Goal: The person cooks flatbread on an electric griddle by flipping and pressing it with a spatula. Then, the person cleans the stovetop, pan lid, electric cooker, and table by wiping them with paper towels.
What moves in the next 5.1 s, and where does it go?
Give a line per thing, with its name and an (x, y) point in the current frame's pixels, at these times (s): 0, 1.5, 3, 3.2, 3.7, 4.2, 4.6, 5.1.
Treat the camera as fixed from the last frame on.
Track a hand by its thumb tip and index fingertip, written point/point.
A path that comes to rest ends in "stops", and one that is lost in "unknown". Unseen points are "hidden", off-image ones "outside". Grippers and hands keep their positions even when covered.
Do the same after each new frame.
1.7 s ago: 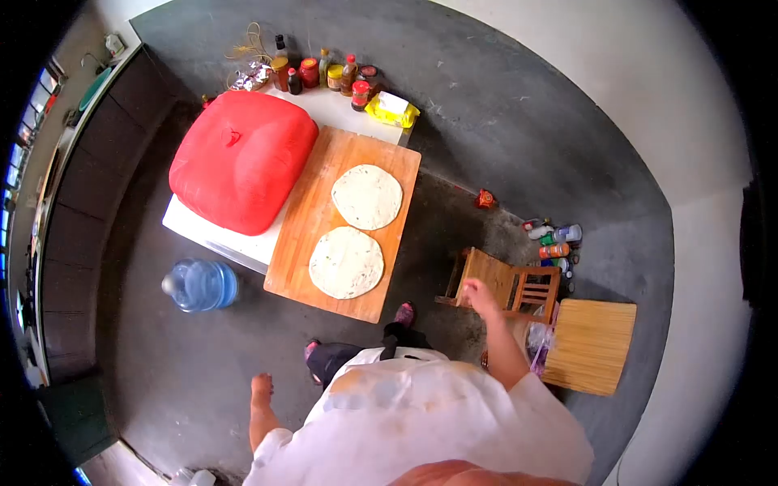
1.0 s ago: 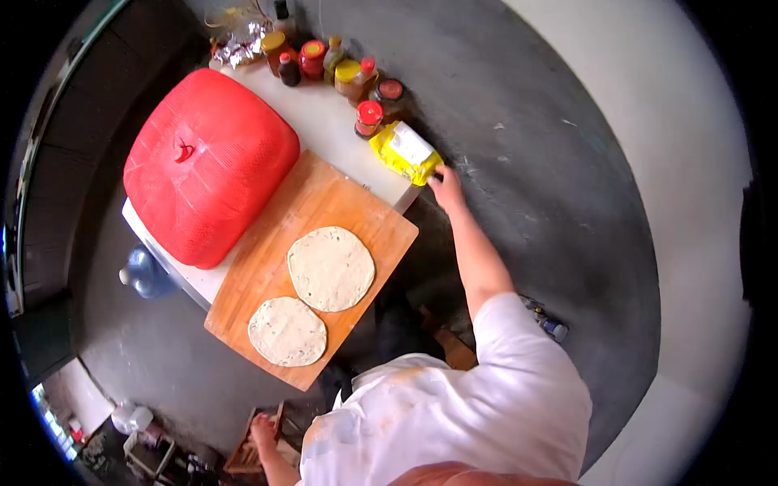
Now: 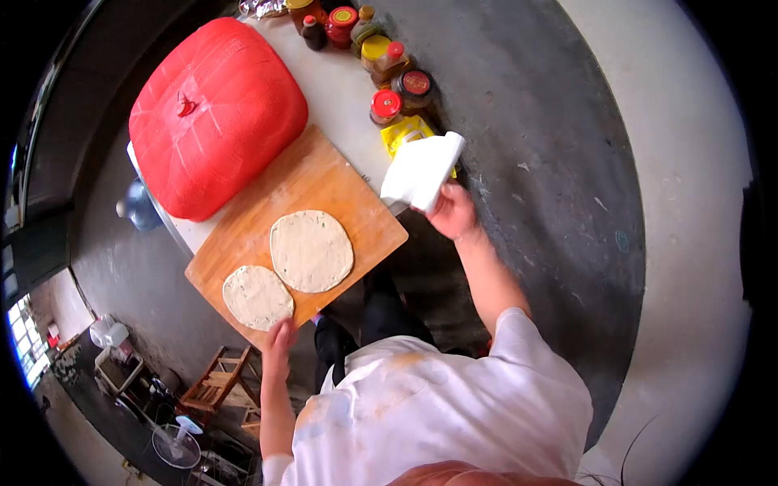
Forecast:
white paper towel: (422, 170) (384, 238) (169, 384) (136, 371) (96, 349) (84, 340) (75, 337) (74, 348)
yellow pack of wipes: (406, 136) (413, 151) hidden hidden hidden hidden hidden hidden
small wooden chair: (222, 384) (222, 384) (217, 411) (219, 402) (213, 400) (166, 395) (153, 381) (155, 377)
left hand: (286, 326)/(293, 318) (343, 245)/(362, 221) (206, 409)/(206, 411) (201, 397)/(202, 401) (201, 400)/(205, 401) (168, 412)/(171, 411) (146, 380)/(146, 378) (141, 370)/(147, 371)
right hand: (445, 183)/(427, 161) (422, 160)/(431, 139) (156, 381)/(161, 380) (122, 367)/(129, 367) (86, 347)/(93, 347) (76, 338)/(82, 338) (70, 338)/(75, 336) (70, 349)/(74, 348)

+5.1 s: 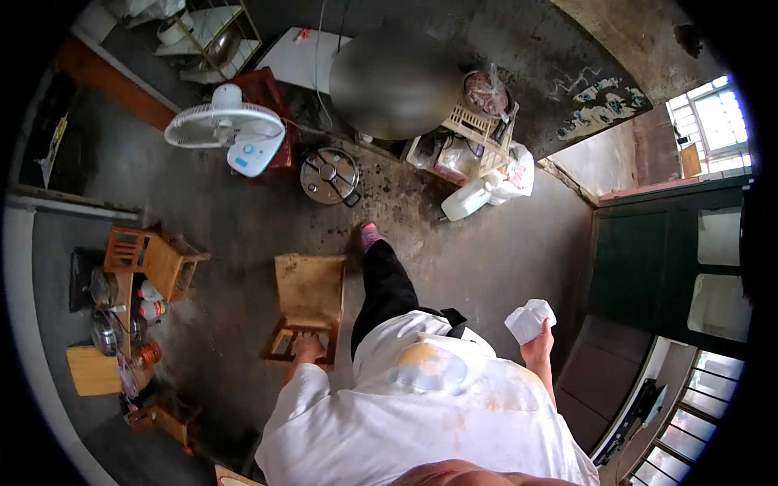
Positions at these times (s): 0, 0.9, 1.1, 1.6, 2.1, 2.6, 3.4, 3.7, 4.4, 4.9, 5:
white paper towel: (530, 320) (462, 157) (463, 144) (448, 200) (429, 206) (424, 212) (405, 190) (393, 177) (399, 181) stops
small wooden chair: (309, 300) hidden hidden hidden (267, 266) hidden hidden hidden hidden hidden hidden
left hand: (319, 348)/(314, 335) (397, 162)/(400, 158) (408, 160)/(412, 156) (383, 177)/(387, 172) (279, 201)/(281, 197) (244, 210)/(245, 206) (235, 239)/(236, 236) (233, 253)/(233, 251) stops
right hand: (548, 317)/(535, 308) (472, 158)/(464, 155) (473, 150)/(466, 145) (461, 211)/(457, 196) (444, 216)/(438, 201) (441, 221)/(436, 208) (422, 191)/(412, 183) (409, 176)/(400, 170) (413, 181)/(405, 175) stops

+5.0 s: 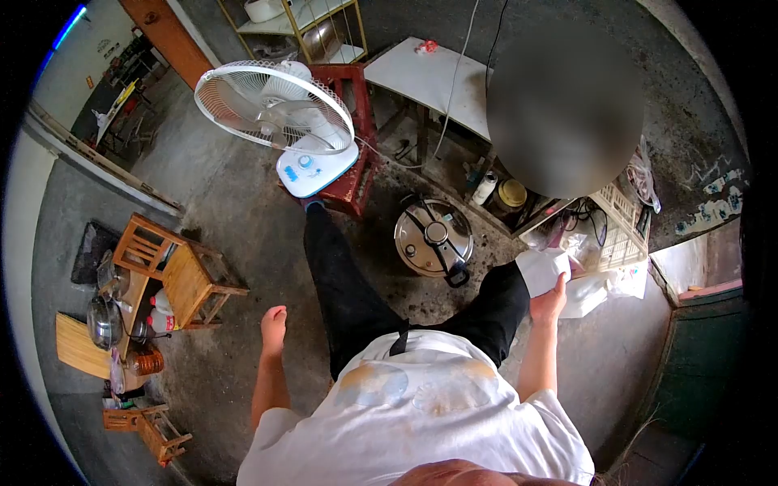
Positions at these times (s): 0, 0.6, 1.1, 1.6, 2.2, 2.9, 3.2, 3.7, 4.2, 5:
white paper towel: (542, 270) (605, 206) (554, 136) (516, 106) (511, 85) (494, 114) (487, 130) (458, 107) (456, 116) (428, 41)
grey power cord: (449, 107) (449, 107) (449, 107) (449, 107) (449, 107) (449, 107) (449, 107) (449, 107) (460, 93) (455, 70)
left hand: (282, 310)/(282, 307) (320, 253)/(323, 247) (437, 201)/(441, 199) (431, 186)/(435, 184) (433, 184)/(436, 184) (432, 188)/(435, 187) (423, 186)/(426, 185) (420, 184)/(423, 182) (441, 140)/(437, 141) (407, 120)/(409, 123)
right hand: (563, 272)/(551, 261) (594, 211)/(591, 204) (530, 152)/(546, 133) (513, 129)/(513, 112) (517, 89)/(518, 88) (499, 123)/(498, 120) (486, 140)/(487, 135) (460, 116)/(461, 116) (460, 115)/(458, 116) (430, 44)/(430, 44)

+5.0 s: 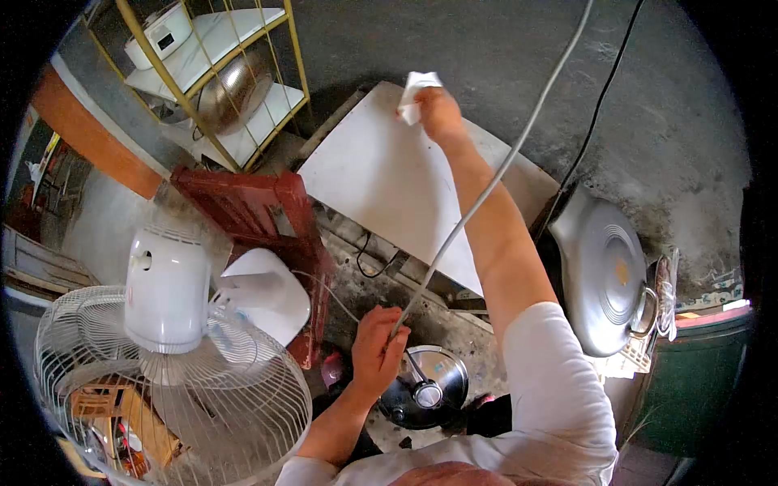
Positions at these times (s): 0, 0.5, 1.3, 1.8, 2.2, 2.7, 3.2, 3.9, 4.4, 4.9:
white paper towel: (418, 95) (400, 192) (673, 441) (666, 404) (533, 368) (464, 202) (415, 165) (351, 123) (356, 217) (361, 129)
grey power cord: (486, 194) (483, 196) (502, 176) (450, 305) (404, 249) (405, 222) (434, 158) (424, 162) (427, 178) (429, 180)
red and white plastic scrap: (402, 112) (428, 156) (668, 426) hidden hidden hidden hidden hidden hidden hidden
left hand: (402, 333)/(403, 328) (398, 327)/(400, 322) (415, 329)/(412, 316) (414, 343)/(409, 322) (343, 336)/(351, 326) (339, 334)/(346, 329) (357, 303)/(364, 295) (354, 303)/(359, 296) (355, 317)/(361, 310) (355, 318)/(360, 311)
right hand: (422, 103)/(420, 100) (417, 206)/(408, 200) (672, 446)/(679, 434) (665, 412)/(669, 402) (553, 376)/(556, 372) (474, 207)/(474, 198) (455, 127)/(458, 127) (365, 126)/(352, 123) (371, 205)/(358, 204) (373, 134)/(371, 132)

